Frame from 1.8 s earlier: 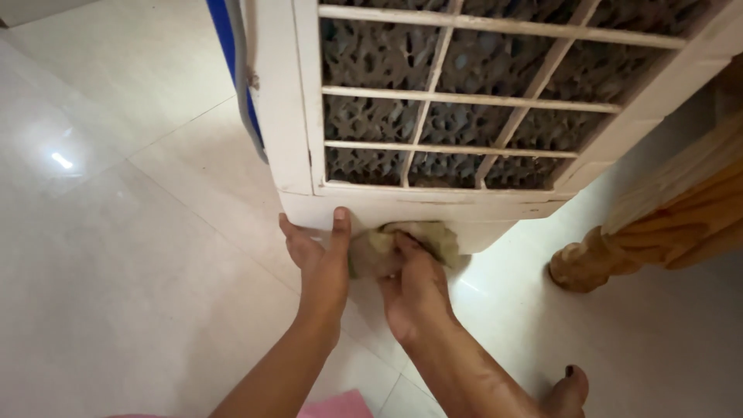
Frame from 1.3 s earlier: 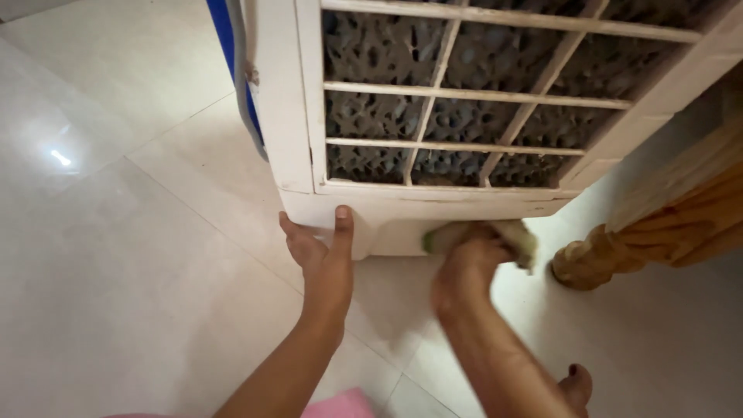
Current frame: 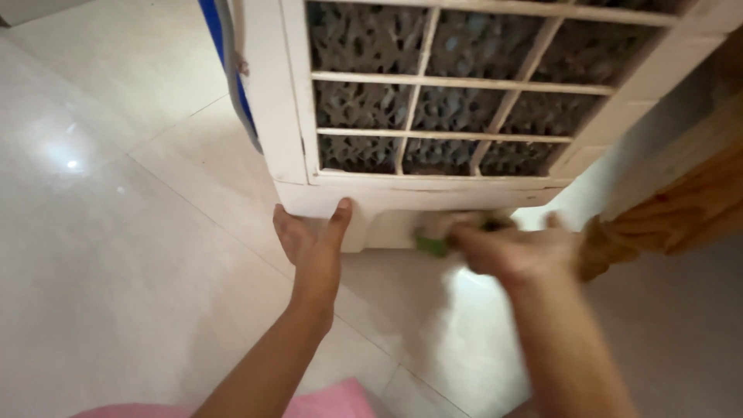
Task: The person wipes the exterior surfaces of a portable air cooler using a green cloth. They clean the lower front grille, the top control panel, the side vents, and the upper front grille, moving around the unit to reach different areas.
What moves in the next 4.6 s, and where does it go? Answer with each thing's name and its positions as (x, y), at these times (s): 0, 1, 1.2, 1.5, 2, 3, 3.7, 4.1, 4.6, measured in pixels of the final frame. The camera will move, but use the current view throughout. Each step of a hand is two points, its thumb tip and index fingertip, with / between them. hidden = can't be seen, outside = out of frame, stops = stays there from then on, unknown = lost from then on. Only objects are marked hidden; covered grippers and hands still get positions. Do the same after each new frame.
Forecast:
green and beige cloth: (459, 232) (485, 225) (397, 232) (514, 225) (427, 238) (425, 251) (389, 247) (367, 222) (155, 150)
left hand: (344, 202)/(279, 207) (333, 192)/(259, 174) (332, 192)/(260, 175) (326, 189)/(262, 169) (343, 198)/(271, 178) (345, 210)/(270, 198) (340, 213)/(276, 198) (328, 204)/(291, 210) (119, 118)/(251, 139)
right hand: (549, 215)/(473, 211) (543, 202)/(494, 186) (477, 189)/(418, 188) (616, 212)/(538, 216) (496, 212)/(445, 186) (423, 233)/(415, 235) (410, 227)/(403, 234) (368, 220)/(334, 226) (177, 233)/(96, 115)

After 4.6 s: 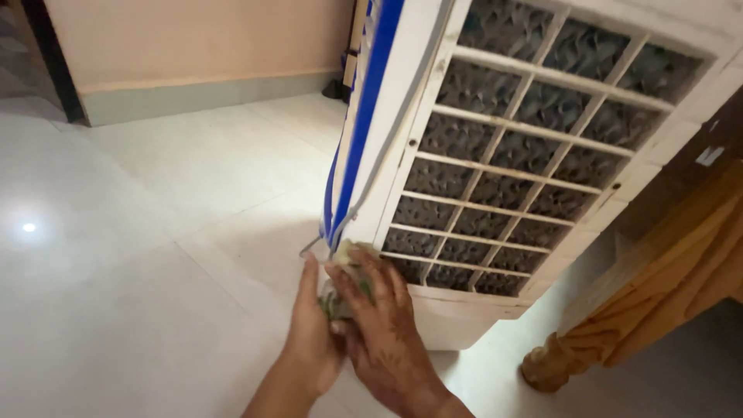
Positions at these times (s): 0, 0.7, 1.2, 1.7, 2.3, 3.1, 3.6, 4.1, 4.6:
green and beige cloth: (352, 282) (350, 269) (330, 265) (335, 311) (333, 281) (341, 275) (403, 319) (373, 298) (470, 315)
left hand: (310, 257)/(358, 269) (275, 262)/(300, 270) (276, 268)/(300, 273) (284, 278)/(314, 286) (284, 276)/(313, 280) (288, 280)/(303, 288) (310, 292)/(310, 300) (329, 282)/(319, 267) (330, 292)/(325, 299)
right hand: (348, 320)/(338, 267) (336, 304)/(314, 288) (334, 292)/(316, 283) (336, 339)/(314, 316) (329, 307)/(312, 283) (333, 304)/(319, 280) (415, 344)/(390, 329) (362, 326)/(340, 301) (463, 335)/(446, 318)

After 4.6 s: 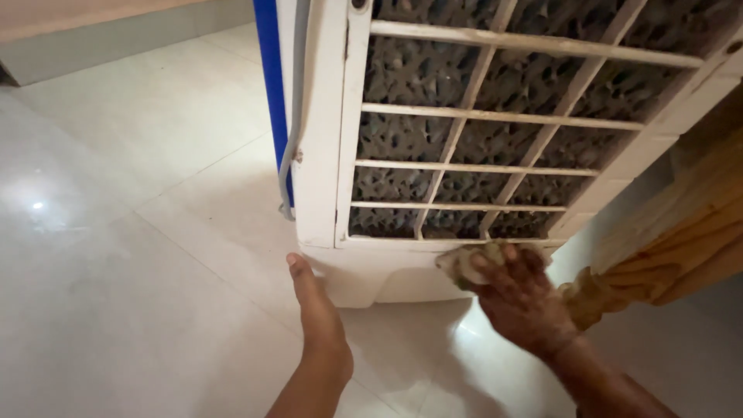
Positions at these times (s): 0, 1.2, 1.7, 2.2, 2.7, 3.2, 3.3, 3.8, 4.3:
green and beige cloth: (488, 264) (456, 317) (472, 285) (518, 276) (407, 309) (477, 303) (442, 310) (516, 280) (396, 304)
left hand: (293, 260)/(299, 265) (313, 282)/(328, 298) (325, 281)/(340, 296) (328, 280)/(334, 298) (330, 283)/(345, 291) (323, 283)/(304, 292) (324, 282)/(303, 292) (324, 275)/(302, 286) (357, 282)/(307, 286)
right hand: (480, 290)/(456, 271) (480, 310)/(459, 286) (481, 282)/(483, 269) (503, 279)/(515, 263) (412, 311)/(435, 295) (476, 299)/(483, 294) (452, 303)/(441, 301) (525, 275)/(525, 271) (443, 294)/(450, 286)

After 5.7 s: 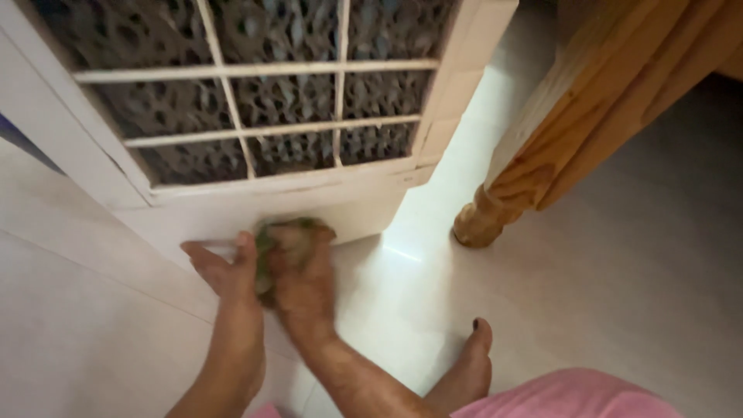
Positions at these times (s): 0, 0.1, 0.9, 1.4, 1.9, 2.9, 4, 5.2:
green and beige cloth: (288, 250) (356, 219) (419, 203) (364, 211) (260, 204) (394, 181) (88, 209) (354, 192)
left hand: (239, 238)/(188, 249) (242, 240)/(189, 251) (229, 241)/(237, 240) (192, 235)/(194, 228) (181, 222)/(109, 196) (190, 222)/(92, 179) outside/(11, 152) (208, 217)/(93, 202)
right hand: (287, 242)/(307, 226) (361, 209)/(366, 203) (421, 191)/(441, 192) (396, 191)/(392, 185) (252, 229)/(271, 184) (374, 195)/(389, 166) (113, 247)/(100, 205) (350, 198)/(361, 178)

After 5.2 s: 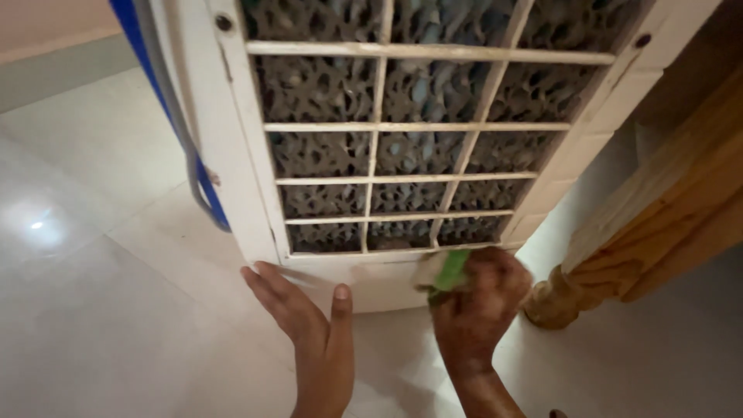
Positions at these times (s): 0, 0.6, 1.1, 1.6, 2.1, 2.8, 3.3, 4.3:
green and beige cloth: (455, 273) (403, 288) (362, 315) (435, 285) (406, 308) (359, 314) (429, 296) (367, 312)
left hand: (342, 285)/(259, 263) (316, 286)/(243, 265) (265, 279)/(261, 297) (302, 290)/(321, 304) (305, 294)/(306, 306) (293, 287)/(318, 293) (298, 283)/(253, 296) (283, 280)/(246, 279)
right hand: (449, 277)/(463, 262) (395, 311)/(393, 293) (389, 298)/(379, 282) (465, 267)/(436, 264) (429, 296)/(412, 290) (385, 310)/(383, 293) (460, 285)/(447, 271) (403, 289)/(397, 279)

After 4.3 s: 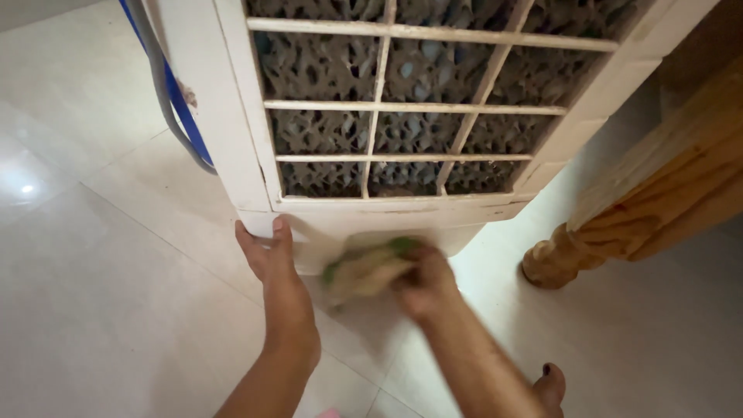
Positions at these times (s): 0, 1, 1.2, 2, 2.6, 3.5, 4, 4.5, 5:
green and beige cloth: (369, 267) (469, 265) (499, 224) hidden hidden hidden hidden hidden hidden
white and blue portable air cooler: (406, 125) (406, 125) (406, 125) (406, 125) (406, 125) hidden hidden outside outside
left hand: (280, 224)/(239, 227) (264, 198)/(209, 173) (282, 151)/(119, 98) outside outside unknown
right hand: (408, 244)/(401, 234) (502, 235)/(500, 238) (487, 221)/(537, 176) unknown

